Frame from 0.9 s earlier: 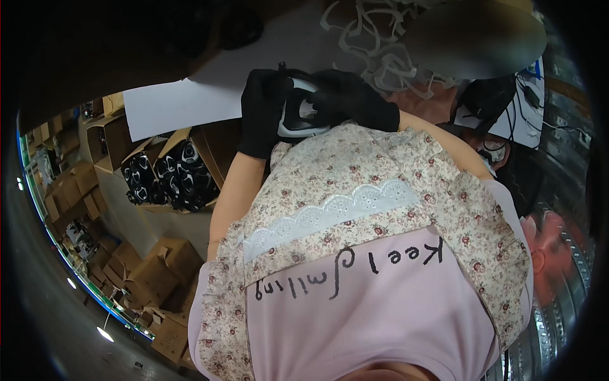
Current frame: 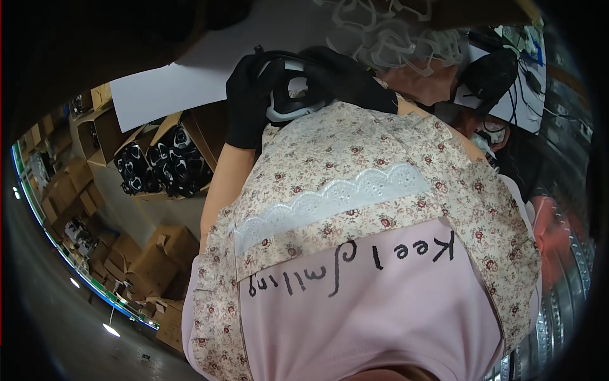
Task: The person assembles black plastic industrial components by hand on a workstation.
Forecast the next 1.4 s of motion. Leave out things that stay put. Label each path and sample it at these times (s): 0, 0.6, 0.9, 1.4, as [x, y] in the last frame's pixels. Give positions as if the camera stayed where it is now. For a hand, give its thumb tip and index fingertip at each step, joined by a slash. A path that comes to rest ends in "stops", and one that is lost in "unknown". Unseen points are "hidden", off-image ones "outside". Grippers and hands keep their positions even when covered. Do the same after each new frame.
black plastic mask body with white insert: [294, 89] [296, 50] [288, 53] [318, 46]
left hand: [280, 65]/[275, 61] [269, 65]/[277, 53] [273, 35]/[268, 26] [297, 44]/[294, 23]
right hand: [306, 71]/[302, 60] [329, 41]/[319, 33] [301, 42]/[289, 8] [314, 34]/[300, 5]

